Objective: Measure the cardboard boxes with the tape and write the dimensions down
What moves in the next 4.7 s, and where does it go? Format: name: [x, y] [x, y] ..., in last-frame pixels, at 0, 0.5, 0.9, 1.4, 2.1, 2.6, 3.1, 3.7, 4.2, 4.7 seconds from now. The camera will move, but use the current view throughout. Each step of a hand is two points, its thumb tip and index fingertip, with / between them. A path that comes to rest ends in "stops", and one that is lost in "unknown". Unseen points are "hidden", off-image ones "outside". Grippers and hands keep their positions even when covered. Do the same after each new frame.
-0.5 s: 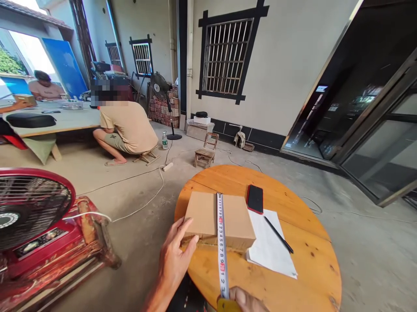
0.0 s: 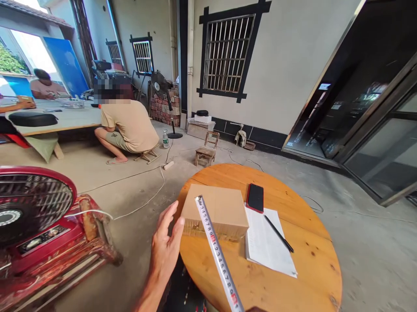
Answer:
brown cardboard box: [214, 211] [214, 211] [214, 211] [214, 211] [203, 198] stops
yellow tape measure: hidden [249, 299] [224, 226] [216, 201] [207, 187] stops
black pen: [279, 234] [279, 234] [279, 234] [279, 234] [279, 234] [299, 233] [345, 254] [367, 268] [320, 243] [318, 260]
left hand: [181, 218]/[176, 202] [198, 238]/[199, 233] [188, 245]/[194, 234] [186, 233]/[180, 214] [189, 205]/[170, 192] [282, 275]/[298, 256] [265, 283]/[271, 278] [273, 282]/[277, 273] stops

